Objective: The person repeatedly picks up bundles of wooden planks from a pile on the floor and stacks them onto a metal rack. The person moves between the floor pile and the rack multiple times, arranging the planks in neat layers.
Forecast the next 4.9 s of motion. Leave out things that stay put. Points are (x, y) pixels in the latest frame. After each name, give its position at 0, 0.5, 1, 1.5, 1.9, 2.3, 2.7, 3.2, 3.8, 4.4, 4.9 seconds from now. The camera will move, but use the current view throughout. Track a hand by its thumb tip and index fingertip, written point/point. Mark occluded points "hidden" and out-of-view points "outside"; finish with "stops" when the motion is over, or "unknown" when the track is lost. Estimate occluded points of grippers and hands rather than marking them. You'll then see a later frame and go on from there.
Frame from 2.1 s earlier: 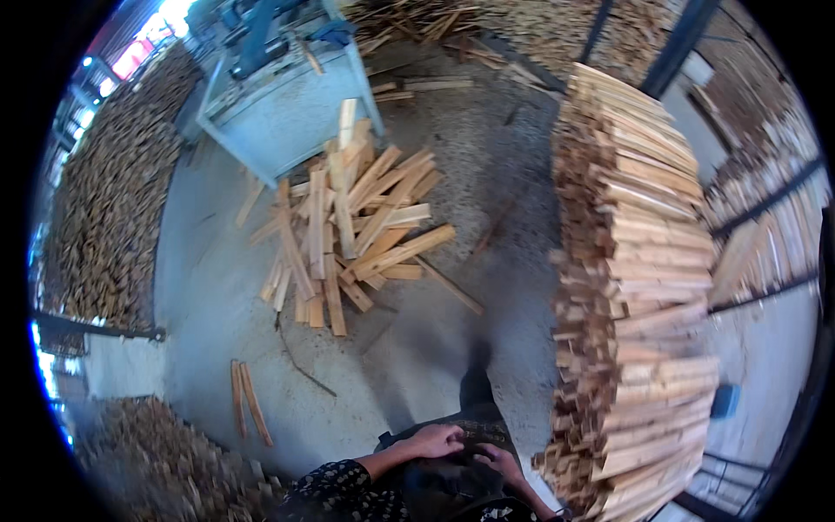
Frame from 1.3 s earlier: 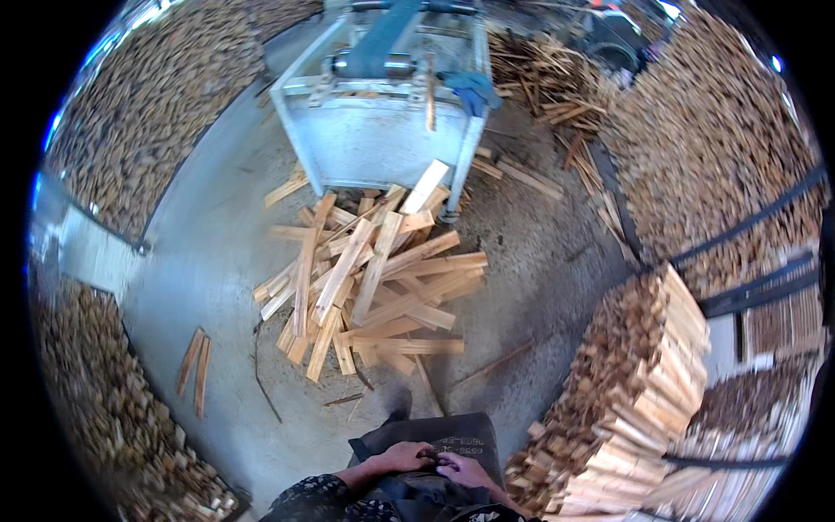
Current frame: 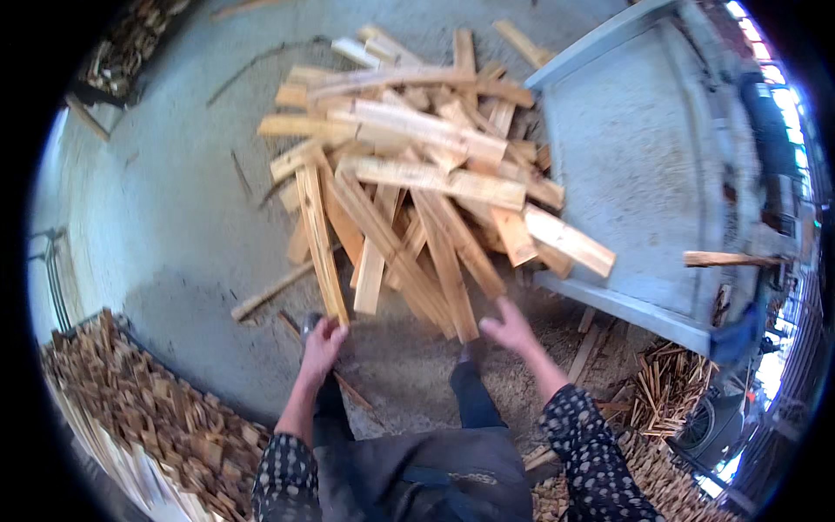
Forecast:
bundle of wooden planks: (417, 254) (416, 260) (408, 256) (395, 263) (396, 262) (422, 329) (455, 414) (438, 400) (119, 212) hidden hidden
left hand: (343, 328)/(340, 318) (385, 277)/(358, 274) (389, 291)/(362, 277) (333, 289)/(364, 284) (388, 281)/(371, 273) (432, 368)/(426, 366) (462, 430)/(471, 428) (457, 420)/(447, 414) (186, 440)/(197, 330) unknown
right hand: (482, 322)/(500, 296) (488, 260)/(476, 269) (444, 300)/(447, 288) (462, 291)/(447, 292) (431, 292)/(423, 294) (485, 368)/(486, 360) (497, 426)/(498, 423) (472, 414)/(480, 390) (264, 396)/(279, 279) unknown

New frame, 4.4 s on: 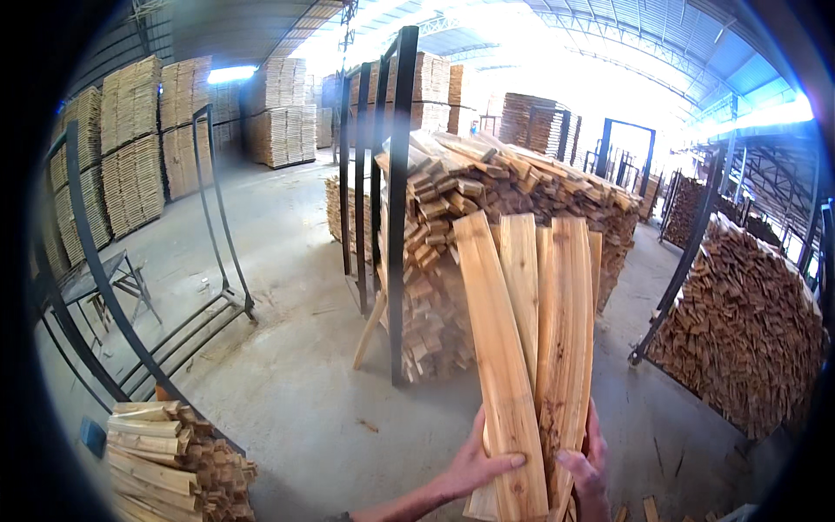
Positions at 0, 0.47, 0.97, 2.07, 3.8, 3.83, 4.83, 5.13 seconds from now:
bundle of wooden planks: (532, 365) (499, 149) (446, 142) hidden hidden hidden hidden hidden
left hand: (525, 457)/(498, 402) (496, 165)/(497, 164) (461, 187)/(459, 170) (469, 238)/(477, 229) outside outside outside outside
right hand: (566, 456)/(583, 394) (525, 156)/(535, 132) (470, 142)/(469, 142) (445, 488)/(450, 492) unknown

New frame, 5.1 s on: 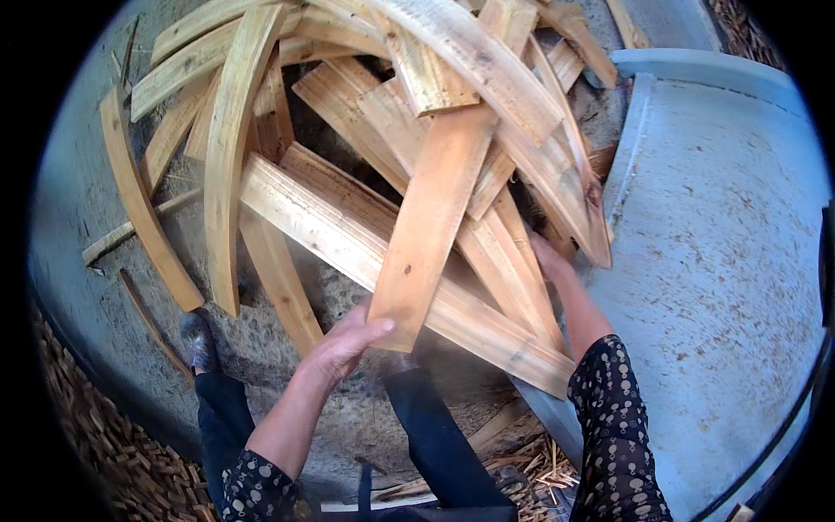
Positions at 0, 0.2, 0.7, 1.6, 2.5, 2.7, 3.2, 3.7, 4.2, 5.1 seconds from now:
bundle of wooden planks: (431, 235) (431, 228) (424, 219) (219, 402) outside outside outside (295, 520) (322, 500) (262, 520)
narrow wooden plank: hidden hidden hidden hidden hidden hidden (398, 473) (428, 518) outside hidden
left hand: (393, 321)/(395, 297) (421, 325)/(423, 307) (470, 329)/(467, 294) (390, 423)/(359, 345) outside/(361, 480) (355, 496)/(360, 454) (360, 508)/(354, 471) (328, 474)/(345, 460) (321, 474)/(342, 469) (371, 498)/(343, 440)
right hand: (514, 216)/(498, 226) (519, 229)/(496, 237) (523, 219)/(496, 232) (539, 367)/(485, 363) outside/(435, 491) (397, 473)/(406, 437) (380, 512)/(397, 474) outside/(419, 496) outside (399, 488)/(432, 437)

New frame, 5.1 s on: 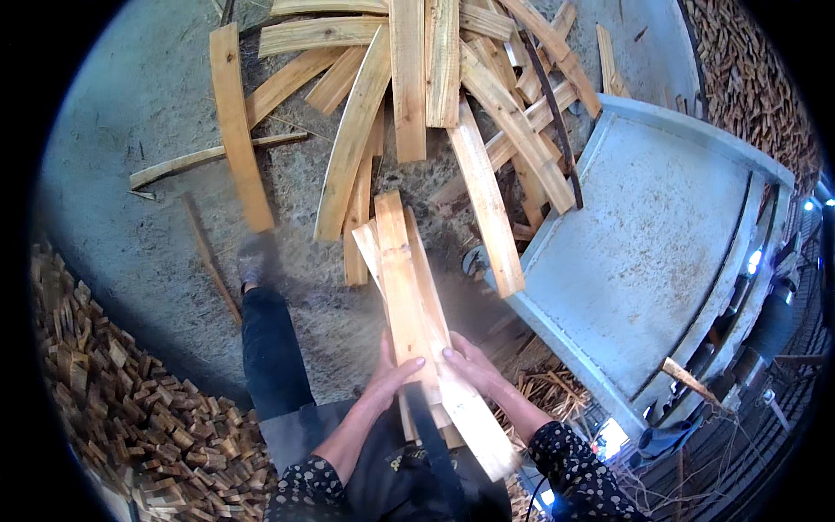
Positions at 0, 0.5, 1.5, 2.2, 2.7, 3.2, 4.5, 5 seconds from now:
bundle of wooden planks: (417, 320) (415, 321) (366, 361) hidden hidden hidden hidden hidden
thick pale wooden plank: (488, 196) (464, 274) (364, 370) hidden hidden hidden hidden hidden
left hand: (423, 363)/(392, 331) (422, 365)/(390, 333) (392, 455)/(360, 383) unknown
right hand: (446, 349)/(458, 322) (483, 350)/(480, 344) (445, 462)/(444, 385) unknown

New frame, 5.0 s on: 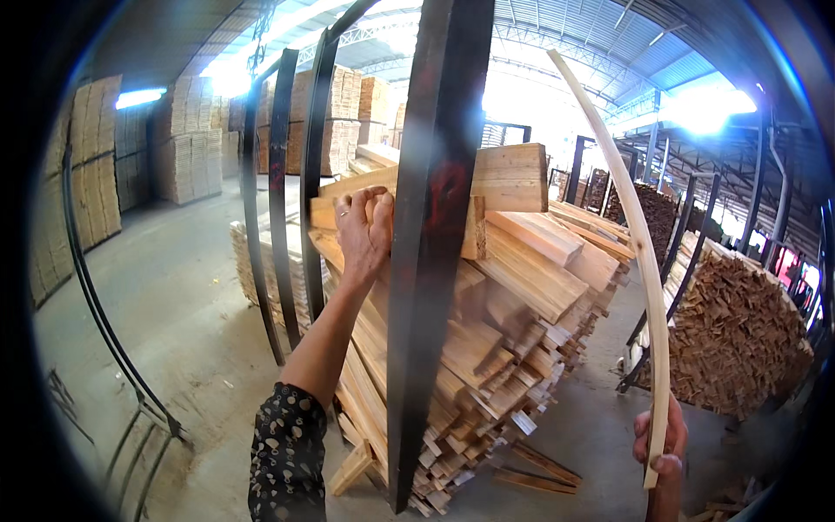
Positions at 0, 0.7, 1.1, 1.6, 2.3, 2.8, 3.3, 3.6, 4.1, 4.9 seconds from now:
bundle of wooden planks: (437, 196) hidden hidden hidden (419, 220) (393, 209) (440, 211) (419, 225) (420, 218) (436, 202)
thin wooden plank: (643, 254) outside outside (354, 517) (353, 494) stops
right hand: (661, 452)/(665, 386) outside outside (377, 501)/(374, 494) (620, 219)/(627, 188) (616, 231)/(593, 232) (639, 228)/(639, 217) (609, 283)/(622, 249) (618, 285)/(620, 266) (621, 282)/(615, 262)

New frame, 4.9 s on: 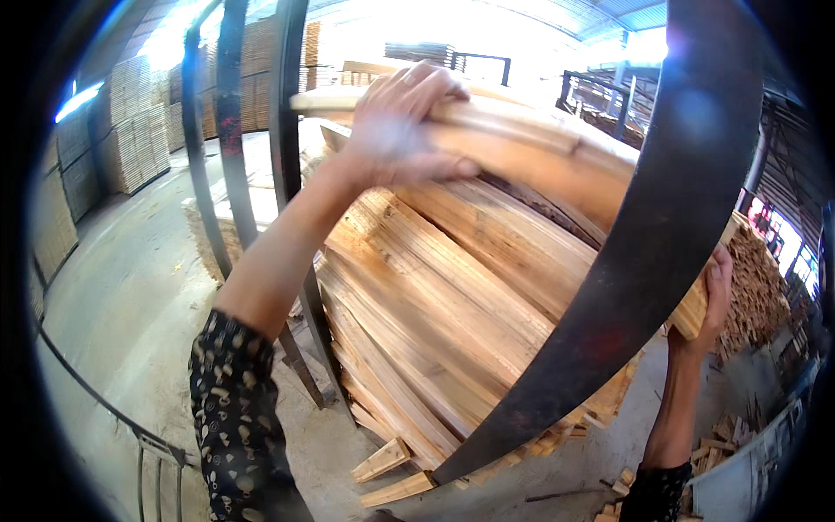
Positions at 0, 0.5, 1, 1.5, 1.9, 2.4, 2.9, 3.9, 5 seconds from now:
bundle of wooden planks: (515, 157) (519, 166) (505, 176) (484, 173) (506, 173) (469, 220) (461, 222) (464, 219) (462, 203)
left hand: (469, 184)/(455, 96) (436, 299)/(459, 178) (442, 294)/(470, 198) (485, 287)/(518, 189) (575, 261)/(584, 202) (400, 257)/(390, 215) (381, 216)/(386, 181) (347, 201)/(357, 157) (453, 276)/(459, 178)
right hand: (712, 265)/(698, 240) (705, 309)/(719, 277) (708, 317)/(710, 295) (708, 289)/(703, 271) (684, 313)/(681, 302) (667, 395)/(661, 372) (655, 382)/(657, 359) (627, 387)/(637, 358) (697, 303)/(702, 280)

